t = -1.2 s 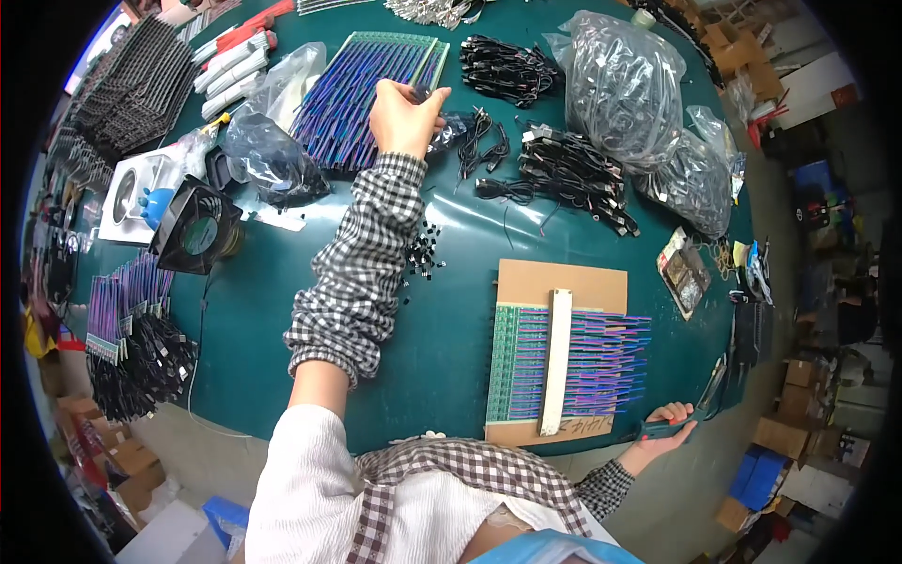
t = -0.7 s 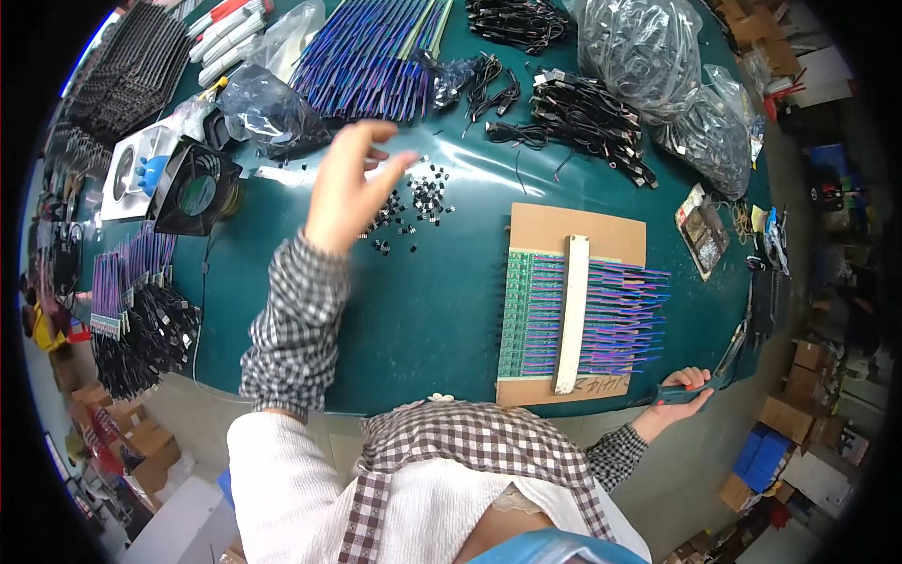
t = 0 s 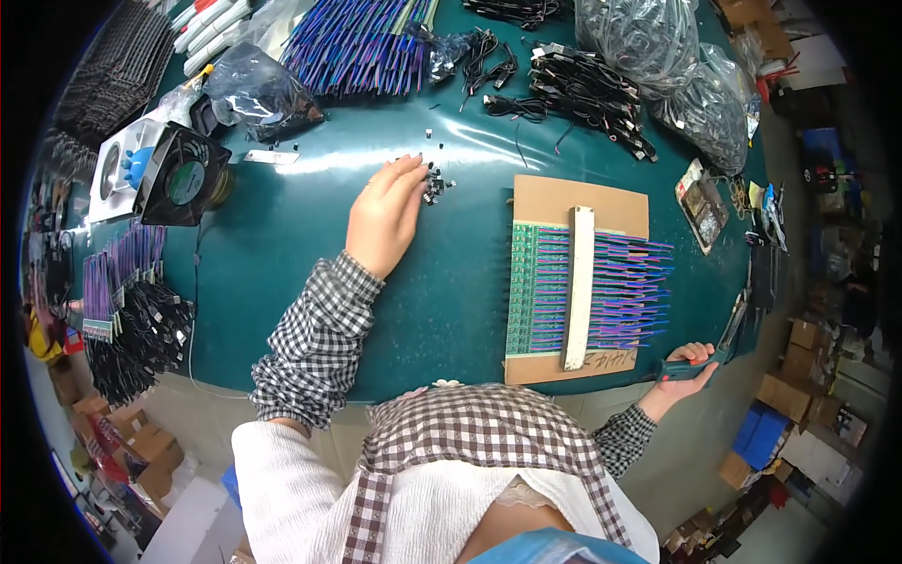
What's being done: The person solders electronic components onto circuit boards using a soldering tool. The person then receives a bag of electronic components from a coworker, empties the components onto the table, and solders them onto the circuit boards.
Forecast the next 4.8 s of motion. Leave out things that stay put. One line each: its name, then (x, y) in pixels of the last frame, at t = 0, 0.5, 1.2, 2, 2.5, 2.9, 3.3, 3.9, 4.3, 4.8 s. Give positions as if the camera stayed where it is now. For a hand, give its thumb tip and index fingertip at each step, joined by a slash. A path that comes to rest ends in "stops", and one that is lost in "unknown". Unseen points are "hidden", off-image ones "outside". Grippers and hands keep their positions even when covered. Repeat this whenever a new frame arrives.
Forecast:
green soldering gun: (720, 355) (810, 468) (742, 386) (704, 334) (694, 339) (686, 353) (683, 356) (640, 348) (612, 366) (606, 393)
pile of small black components: (431, 183) (431, 192) (415, 188) (418, 186) hidden hidden hidden (413, 189) stops
single tiny black component: hidden hidden hidden hidden hidden hidden hidden (533, 326) (551, 363) (541, 390)
left hand: (421, 189)/(423, 171) (440, 152)/(436, 131) (398, 203)/(392, 181) (391, 195)/(389, 176) (445, 189)/(445, 184) (445, 189)/(440, 182) (443, 178)/(438, 171) (520, 335)/(516, 308) (537, 374)/(540, 364) (525, 398)/(531, 377)
right hand: (716, 364)/(712, 354) (808, 463)/(810, 448) (734, 394)/(724, 375) (699, 349)/(682, 333) (690, 356)/(671, 337) (681, 370)/(662, 348) (678, 373)/(661, 350) (609, 362)/(609, 332) (551, 373)/(578, 339) (547, 390)/(567, 371)

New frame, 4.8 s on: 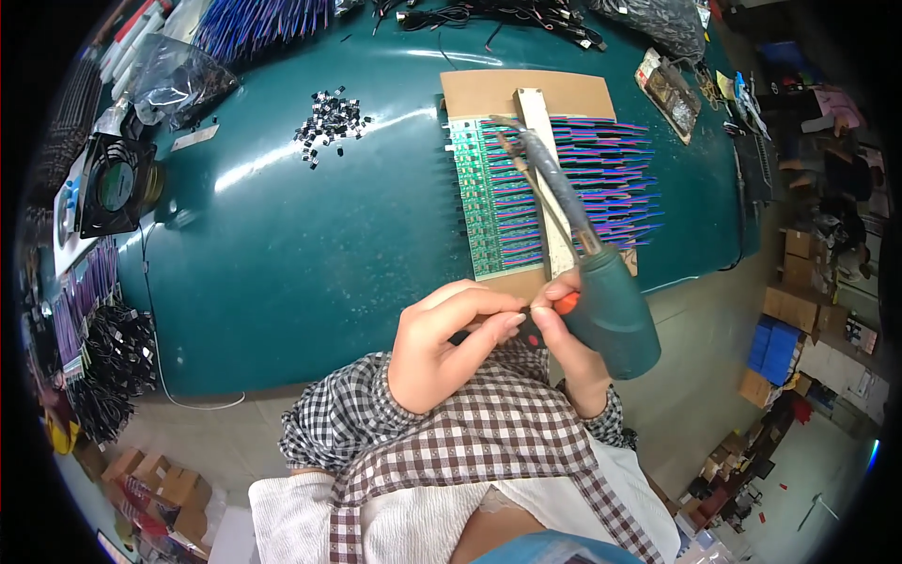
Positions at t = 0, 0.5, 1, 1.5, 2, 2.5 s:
green soldering gun: (609, 299) (572, 299) (519, 268) (581, 272) (656, 292) (627, 304)
single tiny black component: (524, 310) (502, 310) hidden hidden hidden hidden
left hand: (506, 323)/(507, 295) (482, 318)/(487, 300) (459, 296)/(460, 289) (447, 266)/(443, 268) (436, 240)/(432, 245) (434, 238)/(430, 243)
right hand: (533, 309)/(552, 281) (505, 310)/(514, 286) (496, 304)/(520, 253) (546, 296)/(568, 254) (619, 308)/(638, 262) (593, 318)/(596, 287)

